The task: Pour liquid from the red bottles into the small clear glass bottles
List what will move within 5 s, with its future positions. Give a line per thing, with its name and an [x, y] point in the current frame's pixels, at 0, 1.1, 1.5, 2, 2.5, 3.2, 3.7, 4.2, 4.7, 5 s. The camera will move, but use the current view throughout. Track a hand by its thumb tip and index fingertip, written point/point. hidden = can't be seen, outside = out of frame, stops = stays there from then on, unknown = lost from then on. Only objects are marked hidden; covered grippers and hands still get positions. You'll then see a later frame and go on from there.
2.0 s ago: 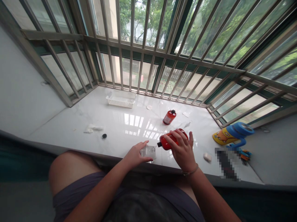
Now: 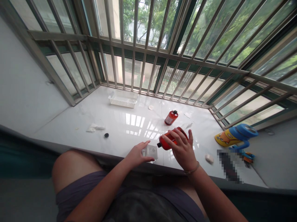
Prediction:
large red bottle: [172, 139] [171, 138] [170, 138] [169, 138] [168, 138] [167, 142] [166, 143] [166, 145] [172, 143] [172, 143]
square clear glass bottle: [150, 152] [151, 153] [151, 153] [151, 153] [151, 153] [151, 153] [148, 145] [146, 142] stops
black screw cap: [106, 135] [106, 135] [106, 135] [106, 135] [106, 135] [106, 135] [106, 135] [106, 135] [111, 133] [151, 147]
left hand: [154, 161]/[151, 140] [154, 161]/[151, 141] [154, 161]/[151, 141] [154, 161]/[150, 141] [154, 161]/[150, 141] [153, 161]/[151, 141] [150, 154]/[148, 139] [126, 139]/[124, 129] [114, 134]/[113, 132] [150, 148]/[147, 142]
right hand: [172, 142]/[163, 137] [171, 141]/[161, 136] [170, 141]/[160, 137] [169, 141]/[159, 137] [168, 141]/[159, 137] [166, 145]/[159, 138] unknown

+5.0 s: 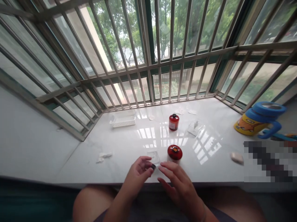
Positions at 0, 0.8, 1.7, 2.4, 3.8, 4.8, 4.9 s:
large red bottle: [174, 155] [173, 154] [174, 153] [198, 142] [204, 140] stops
black screw cap: [153, 166] [174, 151] [174, 150] [204, 134] [209, 132] stops
white pump top: [107, 155] [107, 155] [107, 155] [107, 155] [155, 154] stops
left hand: [153, 168]/[150, 160] [178, 162]/[175, 141] [181, 160]/[173, 140] [115, 153]/[118, 146] [151, 157]/[152, 155] [156, 163]/[153, 151] [157, 163]/[153, 151]
right hand: [163, 178]/[159, 169] [175, 153]/[172, 146] [178, 154]/[184, 147] [196, 137]/[203, 130] [159, 162]/[159, 153] [155, 159]/[160, 150] [155, 162]/[161, 148]

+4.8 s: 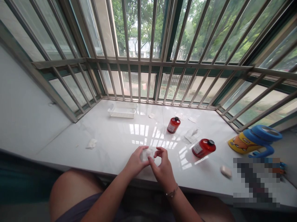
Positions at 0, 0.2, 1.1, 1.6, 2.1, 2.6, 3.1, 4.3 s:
large red bottle: [204, 149] [204, 149] [204, 149] [204, 149] [204, 149] [204, 147] [207, 148] [210, 146]
small red bottle: [174, 125] [174, 125] [174, 125] [174, 125] [174, 125] [174, 125] [175, 125] [119, 135]
square clear glass bottle: [147, 157] [147, 156] [147, 157] [147, 156] [149, 155] [175, 150] [170, 131] [170, 131]
black screw cap: [176, 118] [176, 118] [176, 118] [176, 118] [176, 118] [176, 118] hidden [117, 130]
white pump top: [149, 153] [149, 153] [149, 155] [149, 154] [150, 153] [176, 147] [171, 128] [171, 128]
left hand: [150, 161]/[149, 148] [151, 161]/[149, 148] [151, 162]/[149, 148] [150, 161]/[148, 148] [153, 160]/[151, 147] [183, 158]/[172, 133] [186, 124]/[178, 112] [124, 133]/[119, 125]
right hand: [151, 157]/[157, 149] [150, 160]/[159, 147] [149, 163]/[158, 149] [150, 161]/[159, 149] [159, 159]/[165, 150] [205, 144]/[207, 138] [199, 134]/[201, 126] [158, 154]/[151, 140]

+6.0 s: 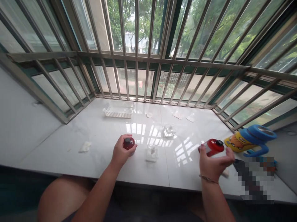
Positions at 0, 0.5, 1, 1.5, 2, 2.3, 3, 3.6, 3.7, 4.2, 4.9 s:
large red bottle: [211, 148] [187, 130] stops
square clear glass bottle: [151, 154] [151, 154] [154, 154] [165, 161] [169, 162] stops
black screw cap: [220, 142] [191, 124] stops
white pump top: [152, 150] [152, 150] [156, 150] [170, 157] [176, 158] stops
right hand: [198, 146]/[224, 146] [183, 129]/[198, 127] [148, 155]/[154, 144] [165, 157]/[169, 156] [171, 159]/[170, 156] [165, 163]/[172, 154] [165, 163]/[170, 153] [164, 163]/[172, 153] [165, 163]/[171, 155] [164, 163]/[170, 150] [165, 163]/[171, 152]

